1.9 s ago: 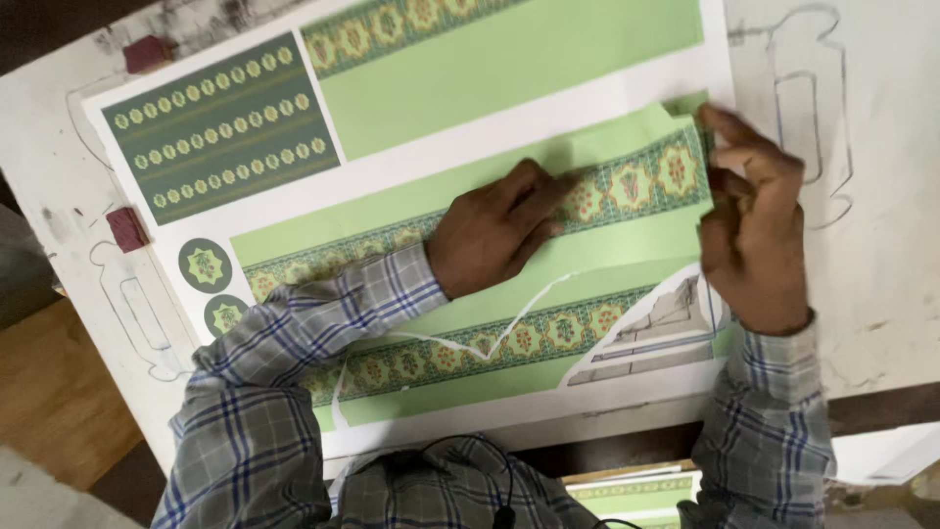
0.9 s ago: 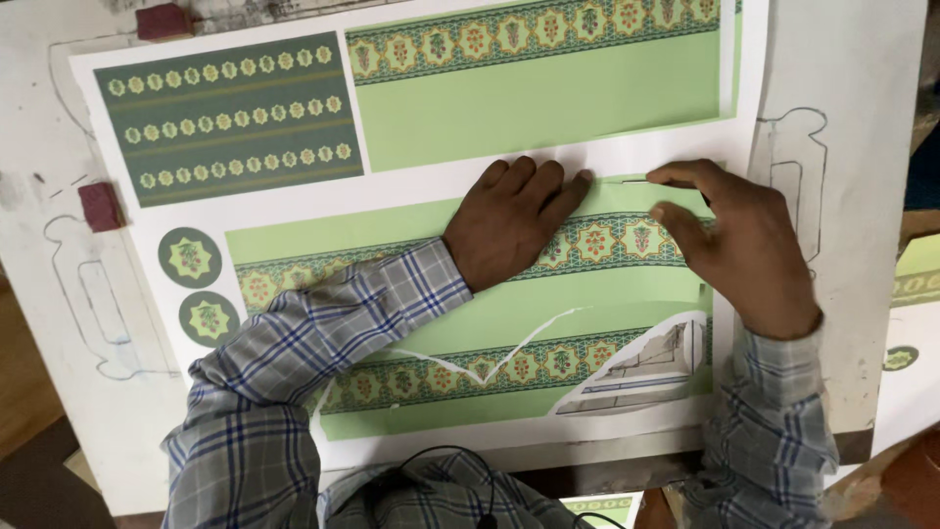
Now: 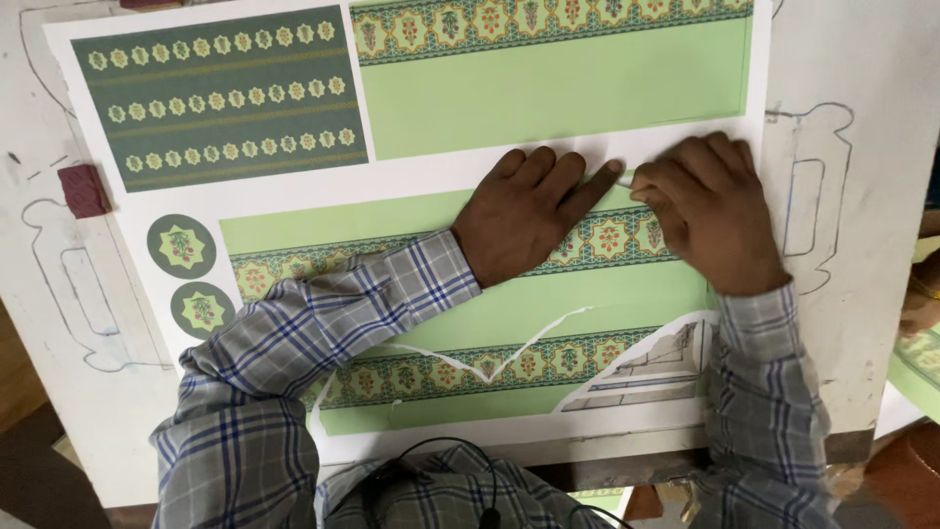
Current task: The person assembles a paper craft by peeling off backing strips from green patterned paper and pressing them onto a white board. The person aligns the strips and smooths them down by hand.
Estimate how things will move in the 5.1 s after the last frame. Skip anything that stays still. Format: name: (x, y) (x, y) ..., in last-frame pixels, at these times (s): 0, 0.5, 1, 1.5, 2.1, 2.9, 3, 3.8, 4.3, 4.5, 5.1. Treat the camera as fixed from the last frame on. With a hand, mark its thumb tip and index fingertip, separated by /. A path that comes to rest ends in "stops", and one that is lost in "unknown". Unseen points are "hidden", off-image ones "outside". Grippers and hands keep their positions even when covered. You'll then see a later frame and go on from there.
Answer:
short torn green patterned paper piece: (654, 242) (649, 247) (650, 243) (644, 248) (651, 253) (654, 253) (660, 254) (639, 269) (632, 276) (623, 280) (604, 304)
left hand: (570, 205)/(613, 155) (563, 215)/(588, 189) (568, 211)/(585, 188) (560, 207)/(576, 183) (568, 201)/(575, 182) (565, 201)/(580, 173) (565, 198)/(603, 173) (568, 195)/(634, 169) (557, 192)/(630, 168) stops
right hand: (637, 191)/(642, 184) (642, 202)/(633, 195) (610, 192)/(618, 174) (611, 202)/(606, 196) (628, 235)/(611, 221) (665, 214)/(690, 183) (675, 215)/(688, 193) (653, 247)/(668, 228) (628, 239)/(638, 204) (628, 248)/(626, 221) (620, 273)/(627, 240)

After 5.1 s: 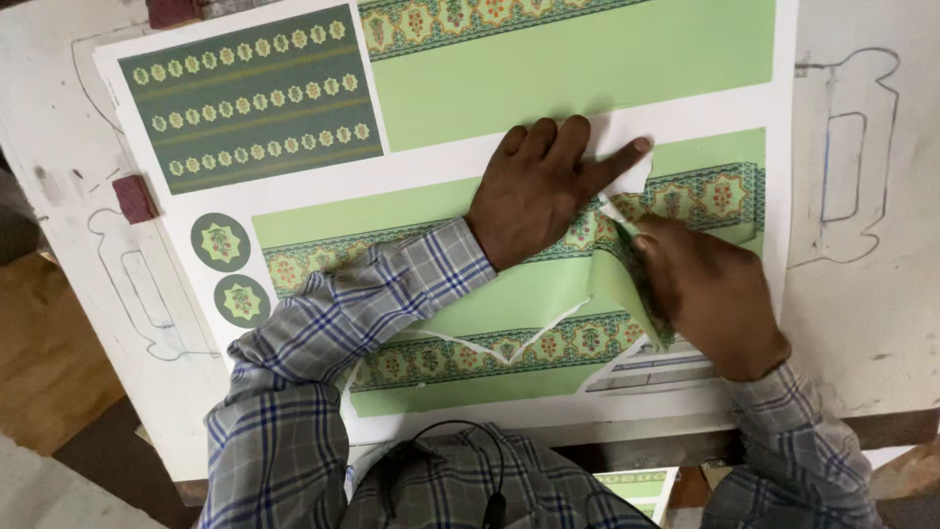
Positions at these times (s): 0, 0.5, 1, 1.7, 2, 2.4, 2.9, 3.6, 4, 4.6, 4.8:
large green patterned printed sheet: (458, 206) (458, 206) (458, 206) (458, 206) (458, 206) (458, 206) (458, 206) (458, 206) (458, 206) (467, 191) (461, 187)
short torn green patterned paper piece: (629, 279) (697, 236) (702, 233) (706, 256) (682, 254) (687, 262) (676, 403) hidden hidden hidden hidden
long green patterned paper panel with white back: (573, 47) (573, 47) (573, 47) (573, 47) (573, 47) (573, 47) (573, 47) (573, 47) (573, 47) (573, 47) (568, 14)
left hand: (589, 166)/(644, 133) (591, 173)/(636, 135) (585, 178)/(619, 131) (605, 172)/(593, 151) (603, 168)/(599, 151) (599, 174)/(586, 157) (593, 173)/(585, 158) (595, 173)/(579, 156) (597, 171)/(580, 159) (724, 62)/outside (730, 45)/(768, 7)
right hand: (644, 247)/(649, 213) (709, 303)/(810, 194) (686, 276)/(743, 202) (682, 236)/(706, 199) (686, 241)/(697, 194) (629, 228)/(654, 208) (687, 425)/(708, 419) (834, 148)/(862, 108) (827, 7)/outside outside (805, 5)/outside

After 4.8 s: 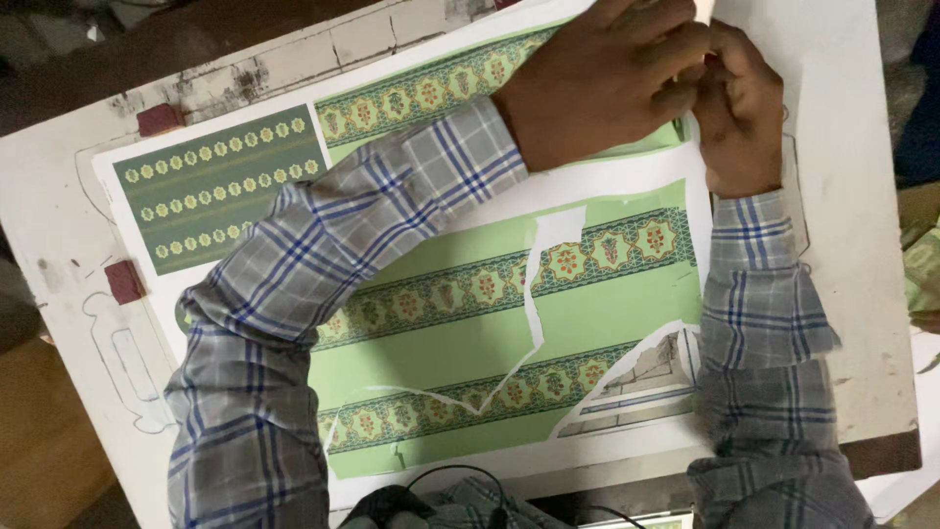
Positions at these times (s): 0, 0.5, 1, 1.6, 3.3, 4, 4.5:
long green patterned paper panel with white back: (499, 96) (540, 121) (539, 101) (480, 117) hidden (361, 148) (498, 127)
left hand: (638, 110)/(663, 78) (596, 90)/(589, 58) outside/(581, 3) (484, 116)/(490, 52) unknown
right hand: (697, 72)/(681, 29) (661, 76)/outside (678, 77)/outside (616, 151)/(548, 46) (538, 184)/(487, 177) (540, 171)/(559, 55) (544, 119)/(567, 101)

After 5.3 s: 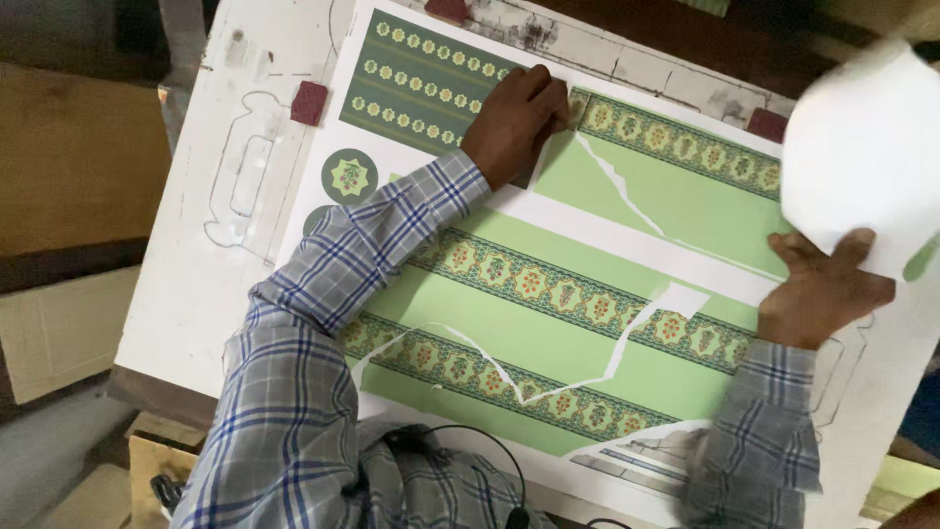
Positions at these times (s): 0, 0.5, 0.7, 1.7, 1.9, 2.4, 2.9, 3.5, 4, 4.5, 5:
long green patterned paper panel with white back: (859, 154) outside outside hidden hidden hidden hidden hidden hidden hidden hidden
small green paper scrap: (570, 112) (574, 109) (567, 106) (543, 98) (558, 93) (575, 102) (672, 40) hidden hidden hidden hidden
left hand: (561, 123)/(555, 114) (561, 128)/(597, 111) (543, 120)/(565, 116) (536, 86)/(547, 78) (552, 83)/(565, 78) (574, 97)/(587, 95) (681, 19)/(691, 21) (661, 115)/(692, 67) (650, 120)/(678, 94) (676, 94)/(688, 91) (801, 163)/(834, 127)
right hand: (834, 228)/(835, 222) outside outside (593, 260)/(613, 221) (514, 251)/(538, 184) (497, 236)/(528, 155) (488, 242)/(524, 150) (494, 242)/(531, 173) (501, 235)/(531, 176) (500, 237)/(528, 179) (505, 243)/(515, 207)

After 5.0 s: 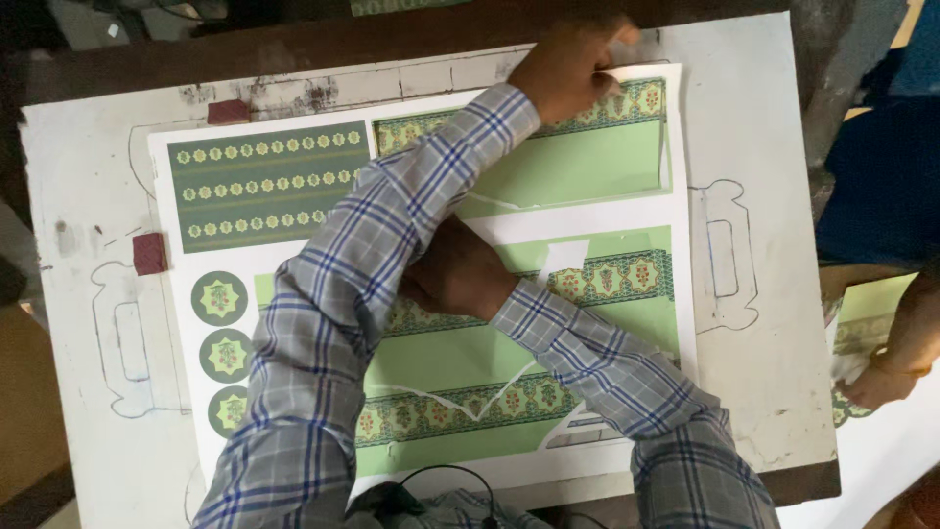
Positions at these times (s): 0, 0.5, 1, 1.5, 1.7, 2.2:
left hand: (615, 87)/(625, 43) (542, 103)/(581, 61) unknown
right hand: (394, 286)/(389, 250) (395, 287)/(394, 236) (387, 285)/(375, 203) (397, 274)/(386, 197) (395, 267)/(383, 197) (534, 273)/(552, 207)

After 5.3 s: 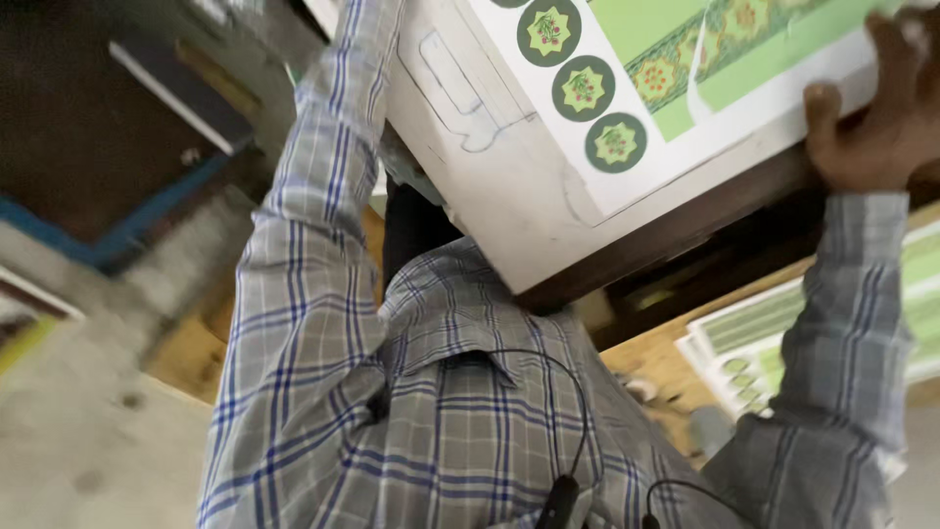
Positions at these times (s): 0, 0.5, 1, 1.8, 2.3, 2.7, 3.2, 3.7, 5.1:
large green patterned printed sheet: hidden (675, 41) outside outside outside outside outside outside (732, 377)

